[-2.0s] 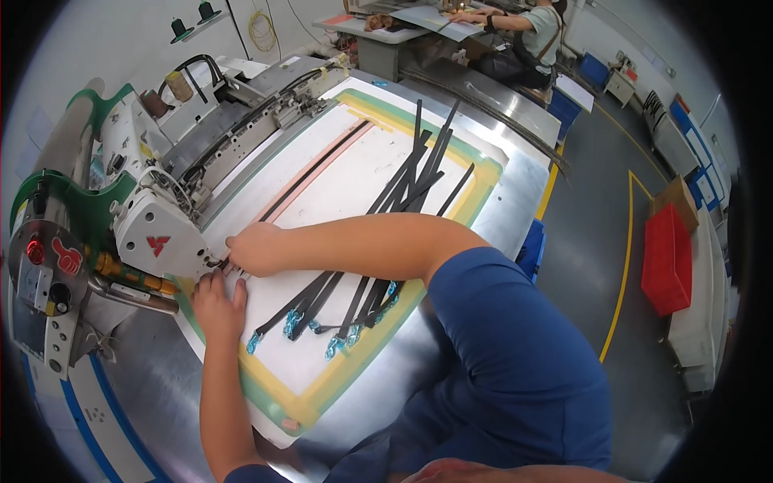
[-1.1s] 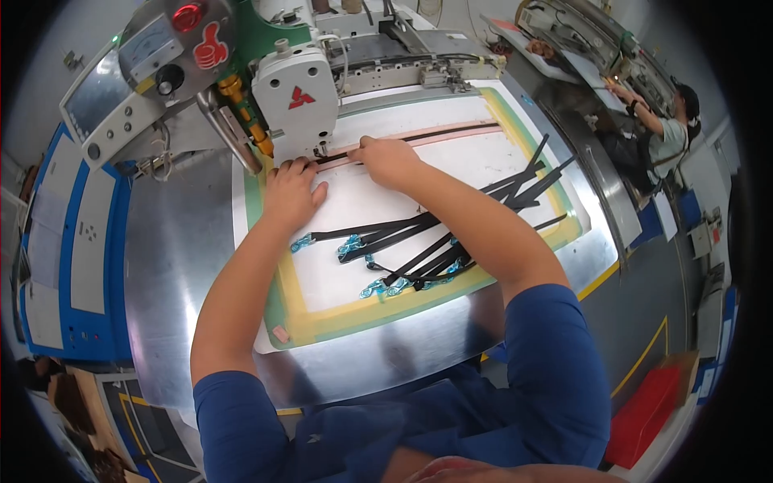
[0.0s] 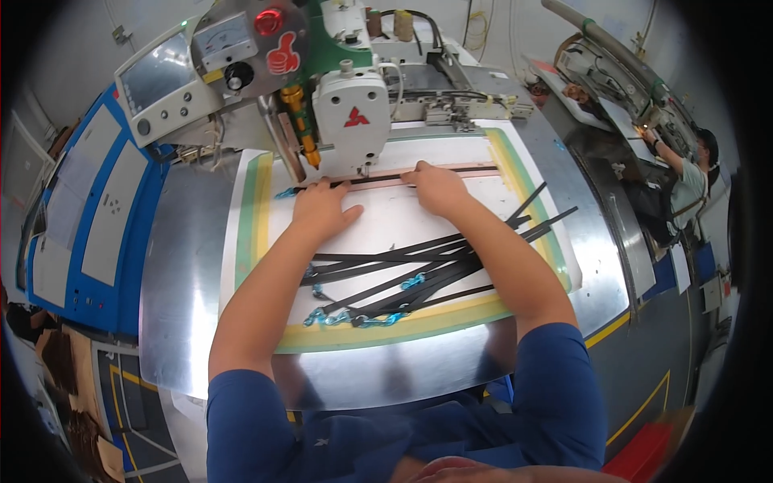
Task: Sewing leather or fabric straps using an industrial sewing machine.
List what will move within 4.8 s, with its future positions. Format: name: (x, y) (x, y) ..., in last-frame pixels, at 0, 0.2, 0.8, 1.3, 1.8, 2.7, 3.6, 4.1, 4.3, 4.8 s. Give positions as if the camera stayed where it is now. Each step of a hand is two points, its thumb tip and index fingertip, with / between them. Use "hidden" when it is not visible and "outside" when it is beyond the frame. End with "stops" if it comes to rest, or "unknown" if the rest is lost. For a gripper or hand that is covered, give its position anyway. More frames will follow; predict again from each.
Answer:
small black thread snips: hidden hidden hidden hidden hidden (486, 182) (479, 184) (474, 173) (469, 170) (473, 181)
left hand: (358, 210)/(345, 187) (358, 211)/(343, 188) (383, 208)/(362, 185) (410, 207)/(384, 181) (432, 205)/(407, 178) (471, 200)/(448, 173) (374, 196)/(348, 189) (308, 210)/(294, 185) stops
right hand: (424, 186)/(407, 180) (435, 187)/(416, 179) (470, 179)/(451, 173) (491, 177)/(472, 170) (495, 175)/(477, 170) (497, 180)/(477, 172) (490, 182)/(474, 172) (483, 177)/(478, 164) (477, 176)/(471, 166) (478, 185)/(469, 171)

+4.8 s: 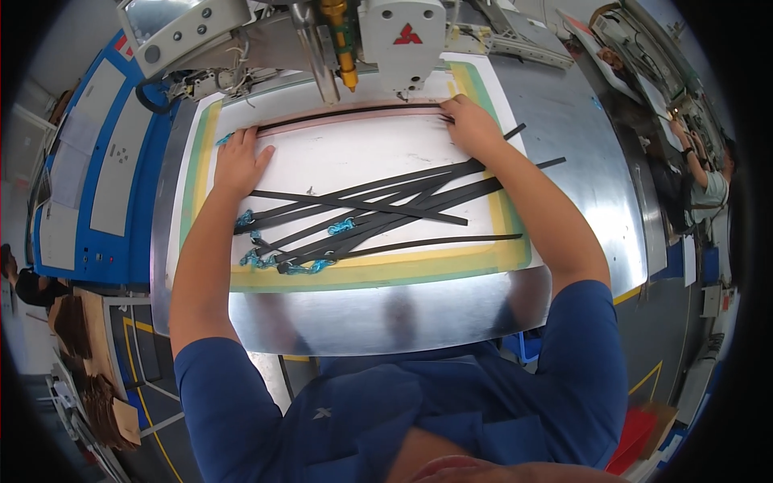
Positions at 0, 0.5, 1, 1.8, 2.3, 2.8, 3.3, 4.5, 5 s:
black strap with blue clasp: (338, 112) (335, 112) (350, 122) (372, 121) (368, 119) (367, 121) (364, 122) (373, 122) (384, 118)
black strap with blue clasp: (338, 202) (338, 202) (353, 194) (388, 191) stops
small black thread snips: (447, 118) (432, 165) (411, 221) (352, 130) (343, 137) (342, 141) (341, 142) (338, 143) (356, 132)
left hand: (268, 149)/(253, 127) (271, 148)/(256, 127) (263, 207)/(266, 189) (332, 158)/(319, 124) (301, 155)/(297, 131) (314, 161)/(304, 129) (317, 163)/(305, 130) (324, 162)/(307, 134) (321, 158)/(307, 129)
right hand: (452, 123)/(444, 107) (432, 243)/(430, 211) (405, 232)/(410, 220) (351, 136)/(353, 132) (348, 140)/(346, 131) (344, 144)/(332, 131) (343, 145)/(332, 130) (342, 143)/(337, 133) (365, 133)/(352, 126)

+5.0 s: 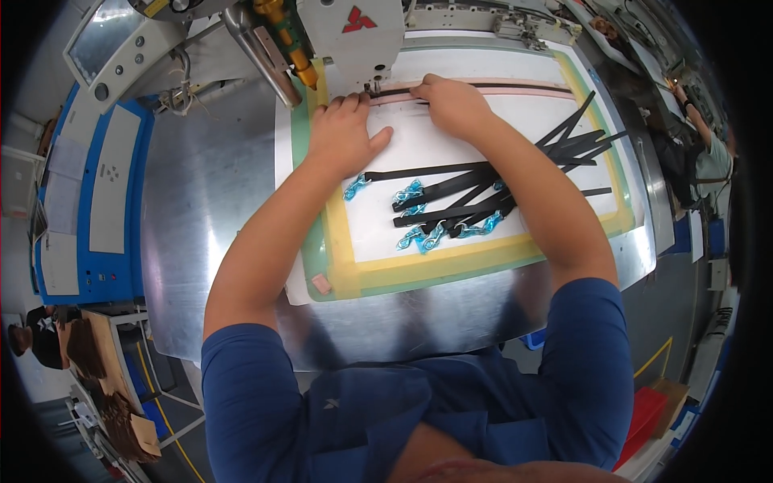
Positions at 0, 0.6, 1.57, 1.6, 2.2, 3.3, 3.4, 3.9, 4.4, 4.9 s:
black strap with blue clasp: (465, 85) (471, 86) (471, 86) (473, 88) (470, 84) (473, 81) (473, 79) (478, 78) (473, 78) (448, 77)
left hand: (386, 131)/(363, 98) (399, 132)/(377, 97) (447, 127)/(422, 93) (449, 127)/(425, 93) (480, 125)/(450, 92) (513, 119)/(487, 87) (515, 117)/(490, 85) (524, 122)/(502, 85) (521, 124)/(500, 85) (503, 117)/(480, 85)
right hand: (436, 102)/(416, 94) (454, 98)/(441, 96) (481, 96)/(470, 94) (484, 96)/(473, 94) (519, 96)/(503, 92) (555, 98)/(540, 91) (554, 97)/(540, 91) (549, 100)/(537, 94) (544, 110)/(531, 102) (547, 108)/(534, 98)

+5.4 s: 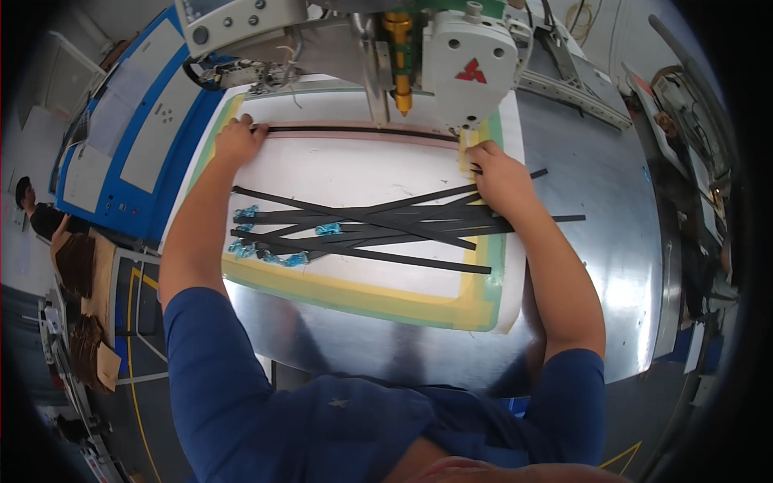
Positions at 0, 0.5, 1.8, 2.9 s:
black strap with blue clasp: (353, 129) (331, 165) (576, 185) (610, 392)
black strap with blue clasp: (350, 215) (350, 215) (363, 207) (372, 172)
small black thread snips: (477, 170) (470, 169) (714, 279) hidden
left hand: (264, 125)/(250, 125) (205, 189)/(199, 208) (243, 191)/(251, 179) (227, 181)/(230, 183)
right hand: (481, 170)/(469, 156) (466, 177)/(466, 159) (698, 263)/(699, 253) (655, 411)/(653, 414)

